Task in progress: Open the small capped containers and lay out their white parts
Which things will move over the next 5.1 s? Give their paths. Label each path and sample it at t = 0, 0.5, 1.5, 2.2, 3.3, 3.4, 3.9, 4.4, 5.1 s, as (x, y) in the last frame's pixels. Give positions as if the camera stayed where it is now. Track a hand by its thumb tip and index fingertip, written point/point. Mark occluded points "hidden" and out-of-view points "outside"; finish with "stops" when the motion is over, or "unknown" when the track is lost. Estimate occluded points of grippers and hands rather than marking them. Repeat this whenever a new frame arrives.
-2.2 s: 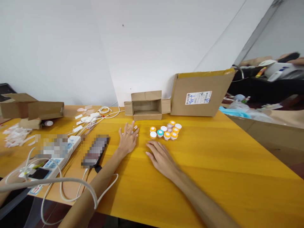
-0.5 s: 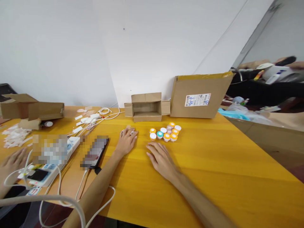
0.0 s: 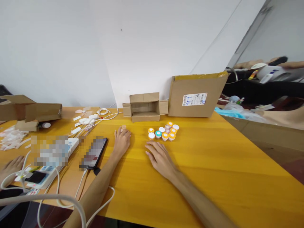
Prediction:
cluster of small capped containers: (167, 131) (167, 131) (162, 132) (163, 132) (170, 137) (171, 137) (181, 141) (185, 143) (186, 144)
left hand: (128, 135)/(132, 135) (131, 139)/(132, 135) (135, 139)/(137, 136) (139, 142)/(140, 141) (140, 144)/(141, 142) (140, 144)/(141, 142) (140, 145)/(143, 143) (133, 137)/(135, 139) (127, 135)/(127, 137)
right hand: (148, 151)/(143, 148) (157, 141)/(153, 135) (156, 129)/(157, 129) (154, 135)/(156, 132) (163, 138)/(164, 139) (165, 138)/(165, 140) (173, 143)/(173, 143) (176, 144)/(176, 143) (177, 145)/(175, 140)

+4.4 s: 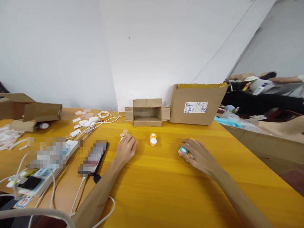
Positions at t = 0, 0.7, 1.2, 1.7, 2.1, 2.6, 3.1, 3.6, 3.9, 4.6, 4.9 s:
cluster of small capped containers: (188, 151) (188, 151) (196, 151) stops
white-capped clear container: (153, 142) (153, 142) (153, 142) (153, 142) (154, 142) (167, 138) stops
orange and white container cap: (153, 136) (153, 136) (153, 136) (153, 136) (153, 136) (153, 136) (153, 136) (147, 146) (146, 147) stops
small clear plastic cup: hidden hidden hidden hidden hidden (151, 138) (151, 138) (146, 150) stops
left hand: (135, 142)/(137, 143) (128, 140)/(129, 141) (134, 142)/(136, 141) (140, 148)/(143, 147) (140, 149)/(145, 148) (141, 149)/(145, 148) (140, 149)/(144, 144) (146, 150)/(150, 143) (145, 150)/(147, 147) (146, 153)/(147, 147) (145, 153)/(147, 147)
right hand: (179, 151)/(178, 149) (180, 152)/(177, 147) (158, 145)/(161, 135) (144, 143)/(153, 136) (151, 143)/(153, 138) (163, 141)/(164, 132) (147, 144)/(151, 129) (144, 153)/(143, 145) (144, 153)/(145, 147) (146, 150)/(146, 149) (146, 150)/(145, 150)

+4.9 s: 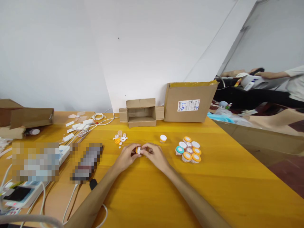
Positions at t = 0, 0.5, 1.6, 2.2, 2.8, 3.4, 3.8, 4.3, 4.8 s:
left hand: (140, 154)/(142, 147) (141, 155)/(141, 150) (140, 155)/(140, 153) (141, 155)/(141, 151) stops

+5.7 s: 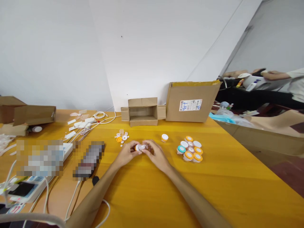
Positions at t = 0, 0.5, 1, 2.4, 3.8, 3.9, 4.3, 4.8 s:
small clear plastic cup: (144, 146) (146, 145) (147, 144) (147, 144) (143, 133) stops
right hand: (143, 150)/(141, 145) (143, 148)/(143, 141) (143, 147)/(144, 141) (145, 146)/(144, 142) (144, 142)/(143, 135) (145, 146)/(142, 140) (143, 152)/(139, 150) (146, 150)/(142, 151)

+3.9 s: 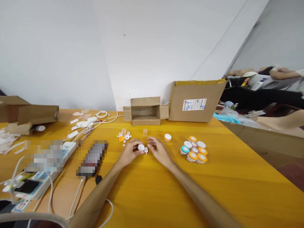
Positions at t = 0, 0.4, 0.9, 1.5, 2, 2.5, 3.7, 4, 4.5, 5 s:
white plastic stem insert: (146, 150) (147, 149) (149, 148) (149, 146) (146, 147) (145, 148) (146, 149) (146, 148) (148, 148) (149, 144)
small white basket piece: hidden hidden hidden hidden hidden hidden hidden hidden (145, 148) (139, 140)
left hand: (144, 152)/(144, 146) (143, 150)/(145, 146) (142, 150)/(144, 147) (144, 150)/(145, 143) (145, 148)/(144, 149) (146, 147)/(146, 149) (148, 151)/(148, 150) (148, 151)/(148, 150) (147, 150)/(148, 149) (141, 142)/(141, 139)
right hand: (147, 146)/(145, 140) (146, 151)/(141, 150) (149, 149)/(145, 150) (148, 147)/(148, 145) (146, 149)/(144, 147) (145, 149)/(143, 150) (148, 146)/(149, 156) (148, 146)/(149, 156) (149, 146)/(149, 156) (152, 143)/(149, 150)

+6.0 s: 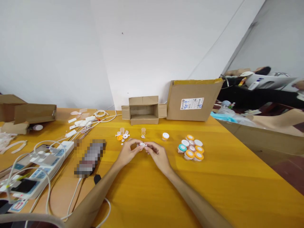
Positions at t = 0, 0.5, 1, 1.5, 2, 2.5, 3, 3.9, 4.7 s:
white plastic stem insert: (144, 145) (143, 146) (143, 146) (144, 147) (147, 145) (147, 140) (146, 136) stops
small white basket piece: hidden hidden hidden (143, 147) (142, 145) (138, 140) (139, 137) (137, 135) (137, 135)
left hand: (144, 146)/(144, 145) (145, 147)/(145, 146) (145, 148)/(145, 146) (145, 149)/(146, 148) (144, 147)/(144, 145) (139, 141)/(139, 140) (139, 143)/(140, 137) (138, 142)/(138, 136) (140, 144)/(142, 144)
right hand: (144, 147)/(142, 146) (144, 145)/(142, 149) (144, 146)/(145, 155) (144, 146)/(146, 156) (147, 143)/(147, 154) (148, 144)/(148, 139) (147, 147)/(145, 143) (149, 146)/(144, 140) (144, 140)/(143, 129)

